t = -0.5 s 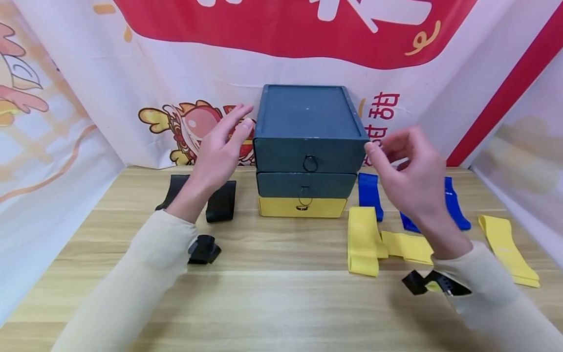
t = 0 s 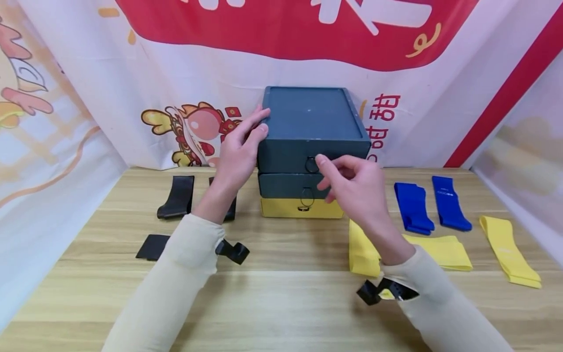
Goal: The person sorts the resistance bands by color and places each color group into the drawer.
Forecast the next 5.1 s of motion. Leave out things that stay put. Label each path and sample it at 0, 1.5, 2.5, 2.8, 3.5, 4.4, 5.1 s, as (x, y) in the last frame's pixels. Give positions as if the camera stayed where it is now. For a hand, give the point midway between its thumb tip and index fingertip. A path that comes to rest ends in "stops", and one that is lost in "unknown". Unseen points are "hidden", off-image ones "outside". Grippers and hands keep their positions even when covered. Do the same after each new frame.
dark teal drawer with ring pull: (308, 156) (312, 157) (312, 166) (313, 167) (313, 170) (316, 174) (317, 183)
right hand: (313, 164) (306, 171) (307, 175) (308, 177) (309, 182) (311, 198) (313, 211)

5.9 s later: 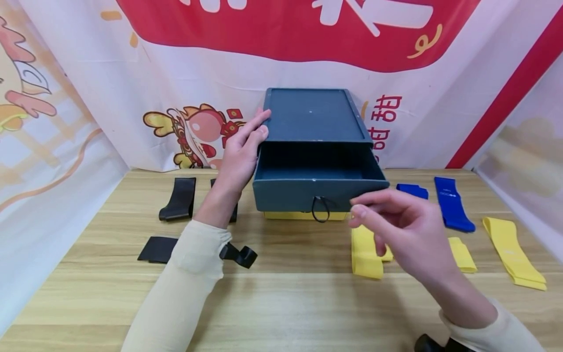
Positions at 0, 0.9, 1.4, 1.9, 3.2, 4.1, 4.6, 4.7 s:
yellow resistance band: (366, 251) (366, 251) (366, 251) (366, 251) (375, 242) (395, 212) (409, 197) (411, 189)
right hand: (349, 204) (383, 183) (371, 184) (362, 199) (368, 206) (381, 179) (393, 164) (400, 157)

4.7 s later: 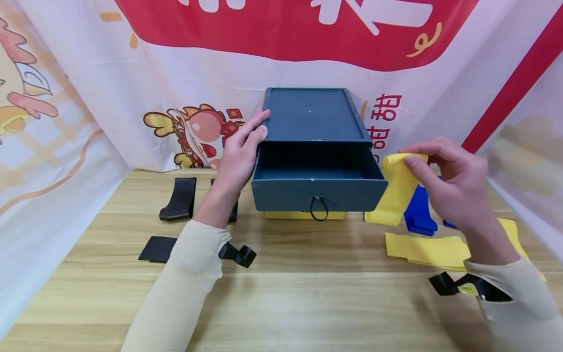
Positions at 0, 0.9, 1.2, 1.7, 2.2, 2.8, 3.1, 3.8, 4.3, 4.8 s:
yellow resistance band: (396, 188) (408, 137) (415, 111) (384, 106) (358, 140) (359, 152) (349, 157) (346, 161) (346, 162) (340, 161)
right hand: (399, 156) (423, 90) (434, 56) (403, 48) (365, 100) (361, 124) (353, 129) (345, 139) (344, 145) (345, 145)

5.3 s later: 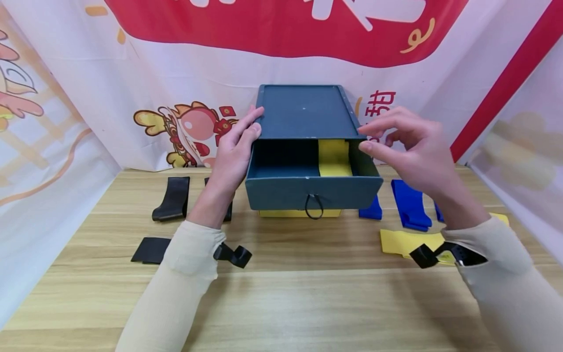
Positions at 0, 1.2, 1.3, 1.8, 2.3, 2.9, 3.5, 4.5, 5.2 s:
yellow resistance band: (413, 242) (413, 242) (413, 242) (413, 242) (422, 250) (422, 248) (415, 237) (399, 199) (412, 178)
right hand: (356, 136) (446, 210) (447, 218) (446, 241) (452, 242) (447, 241) (438, 215) (427, 170) (431, 135)

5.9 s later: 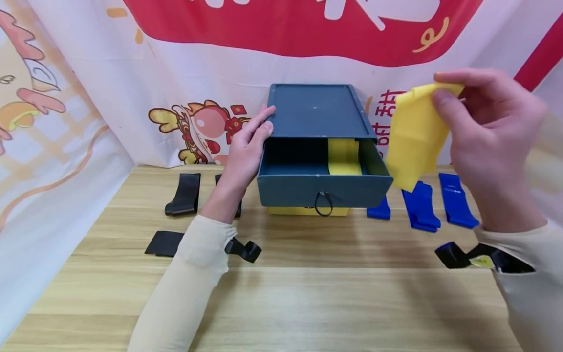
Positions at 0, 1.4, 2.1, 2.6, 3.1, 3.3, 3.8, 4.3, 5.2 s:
yellow resistance band: (419, 135) (327, 131) (316, 131) (318, 157) (322, 160) (323, 159) (324, 160) (322, 163) (319, 164)
right hand: (434, 81) (326, 89) (320, 91) (321, 138) (322, 147) (320, 148) (322, 151) (324, 150) (356, 133)

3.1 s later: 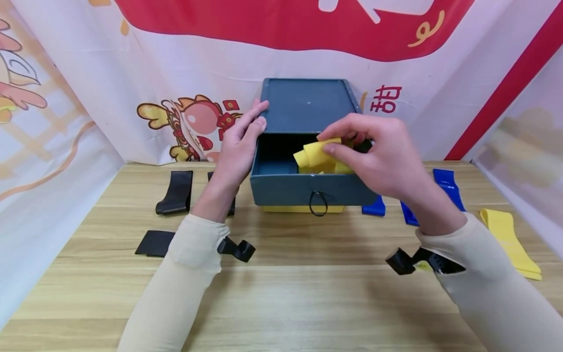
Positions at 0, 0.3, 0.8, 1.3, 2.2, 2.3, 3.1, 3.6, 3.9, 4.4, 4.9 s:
right hand: (317, 143) (315, 145) (317, 148) (319, 146) (352, 129) (367, 128) (477, 151) (490, 178) (486, 190) (478, 202) (483, 207)

